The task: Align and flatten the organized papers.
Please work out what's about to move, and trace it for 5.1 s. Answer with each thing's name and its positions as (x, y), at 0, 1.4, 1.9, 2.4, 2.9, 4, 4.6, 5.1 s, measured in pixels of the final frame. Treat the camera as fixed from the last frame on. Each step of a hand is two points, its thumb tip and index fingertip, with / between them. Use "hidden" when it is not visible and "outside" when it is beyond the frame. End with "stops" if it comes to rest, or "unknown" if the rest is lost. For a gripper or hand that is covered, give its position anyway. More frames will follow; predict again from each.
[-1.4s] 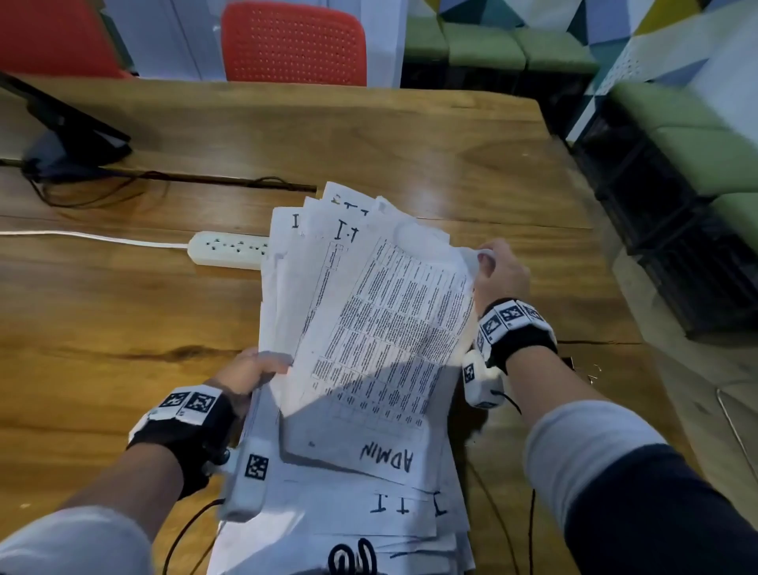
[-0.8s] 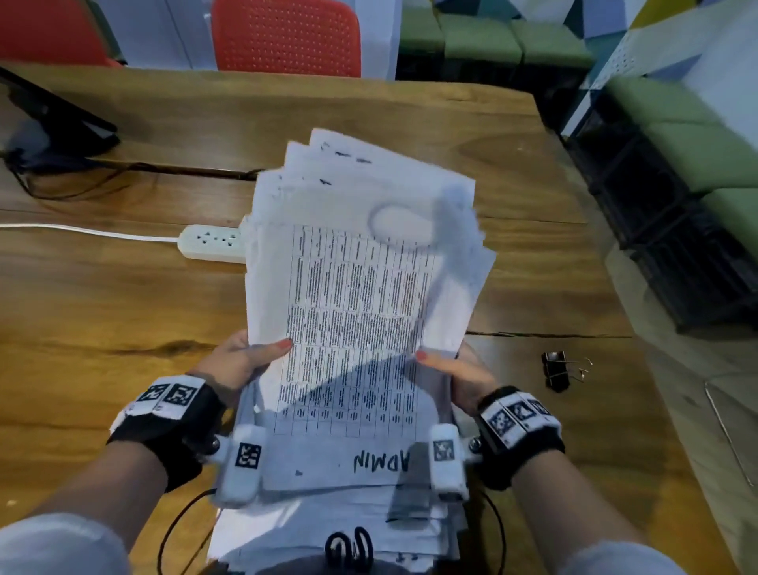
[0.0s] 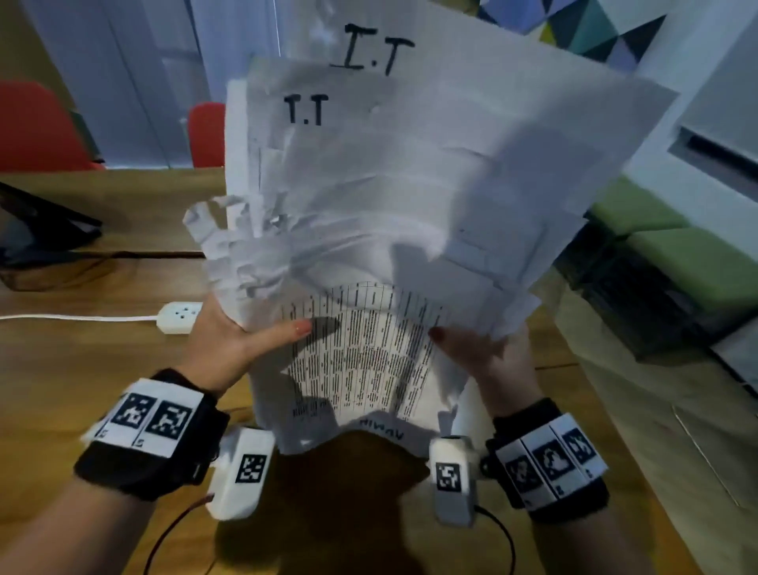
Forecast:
stack of printed papers: (391, 249) (414, 288) (397, 331) (399, 349) (384, 420) (383, 403) (377, 413) (375, 429)
left hand: (315, 337)/(308, 275) (342, 360)/(309, 274) (330, 349)/(283, 227) (332, 367)/(300, 265) (333, 394)/(235, 214) (310, 421)/(277, 327) (303, 375)/(180, 250) (283, 372)/(266, 287)
right hand: (438, 340)/(440, 309) (450, 337)/(478, 334) (469, 319)/(519, 260) (507, 339)/(532, 275) (487, 313)/(489, 260) (462, 392)/(484, 313) (450, 374)/(576, 282) (475, 394)/(503, 313)

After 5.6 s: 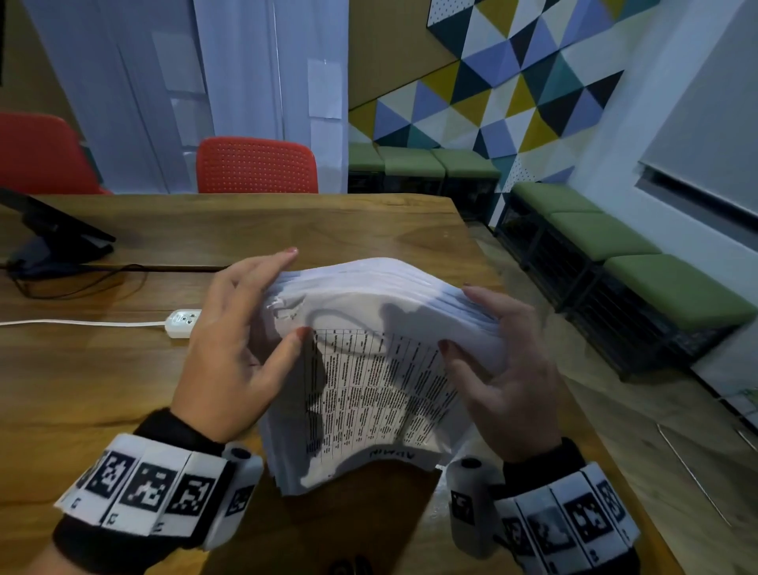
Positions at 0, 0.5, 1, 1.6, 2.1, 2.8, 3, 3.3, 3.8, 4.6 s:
stack of printed papers: (373, 370) (370, 356) (365, 362) (364, 351) (366, 348) (366, 358) (331, 307) (366, 311) (359, 377) (359, 386)
left hand: (312, 331)/(296, 248) (320, 361)/(308, 317) (328, 384)/(318, 338) (303, 320)/(265, 231) (304, 323)/(278, 239) (324, 358)/(313, 361) (299, 332)/(295, 320) (278, 320)/(279, 316) (285, 384)/(273, 362) (243, 332)/(238, 329)
right hand: (443, 344)/(470, 280) (420, 370)/(431, 341) (411, 391)/(420, 356) (425, 330)/(490, 254) (444, 331)/(490, 259) (412, 366)/(430, 327) (442, 380)/(505, 350) (467, 378)/(461, 352) (435, 404)/(445, 391) (490, 350)/(498, 351)

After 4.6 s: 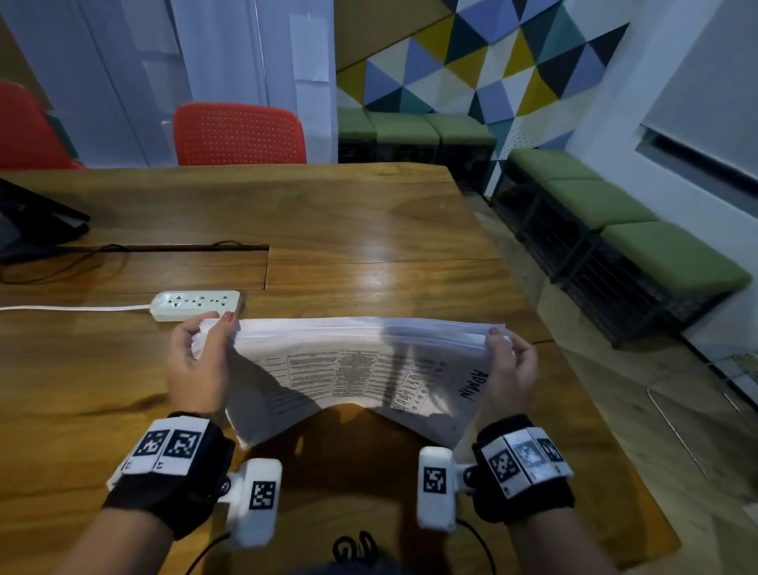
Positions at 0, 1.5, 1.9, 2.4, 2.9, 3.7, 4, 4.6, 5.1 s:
stack of printed papers: (355, 370) (355, 364) (355, 362) (355, 364) (346, 373) (352, 362) (336, 313) (361, 299) (366, 333)
left hand: (230, 317)/(224, 314) (247, 313)/(236, 312) (238, 309)/(238, 319) (247, 349)/(231, 308) (249, 373)/(244, 342) (274, 380)/(266, 366) (272, 351)/(260, 362) (284, 331)/(286, 293) (315, 360)/(326, 346)
right hand: (492, 329)/(500, 329) (475, 322)/(494, 307) (479, 321)/(473, 333) (461, 369)/(475, 321) (439, 381)/(452, 354) (432, 389)/(442, 367) (437, 318)/(513, 311) (409, 323)/(406, 303) (404, 370)/(415, 359)

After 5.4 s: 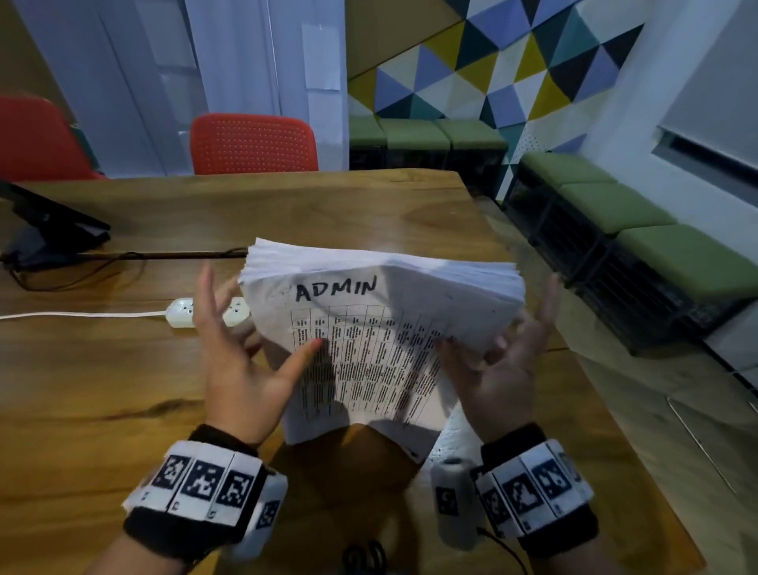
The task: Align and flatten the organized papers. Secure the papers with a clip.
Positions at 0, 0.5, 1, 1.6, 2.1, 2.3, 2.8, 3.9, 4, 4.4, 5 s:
stack of printed papers: (374, 341) (375, 344) (378, 327) (381, 340) (367, 342) (373, 363) (372, 379) (394, 399) (399, 398) (391, 391) (402, 378)
black binder clip: (512, 381) (512, 381) (512, 381) (512, 381) (504, 375) (506, 379) (477, 287) (434, 268) (441, 271) (437, 264) (408, 235)
left hand: (328, 347)/(217, 260) (311, 312)/(282, 229) (324, 337)/(321, 316) (332, 366)/(340, 346) (333, 335)/(327, 332) (344, 354)/(335, 351) (336, 369)/(325, 373) (366, 386)/(347, 382) (371, 387)/(352, 375) (371, 395)/(369, 370) (371, 374)/(374, 351)
right hand: (431, 340)/(540, 275) (448, 321)/(480, 255) (419, 347)/(419, 336) (420, 375)/(428, 372) (513, 369)/(537, 376) (520, 374)/(519, 376) (495, 284)/(519, 260) (412, 308)/(417, 249) (418, 314)/(425, 291) (406, 293)/(412, 280) (436, 288)/(389, 242)

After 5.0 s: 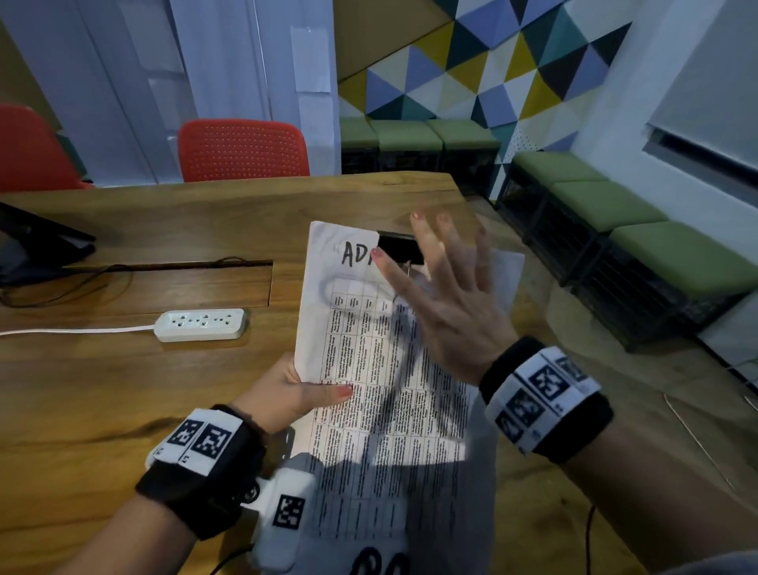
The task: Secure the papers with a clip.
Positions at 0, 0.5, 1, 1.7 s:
stack of printed papers: (397, 397) (390, 409) (347, 405) (348, 389)
black binder clip: (399, 248) (430, 270) (331, 293) (339, 306)
left hand: (364, 395)/(367, 369) (363, 409)/(374, 371) (325, 382)/(302, 382) (300, 380)/(274, 359)
right hand: (430, 302)/(380, 255) (417, 301)/(412, 272) (408, 408)/(407, 394) (405, 385)/(420, 357)

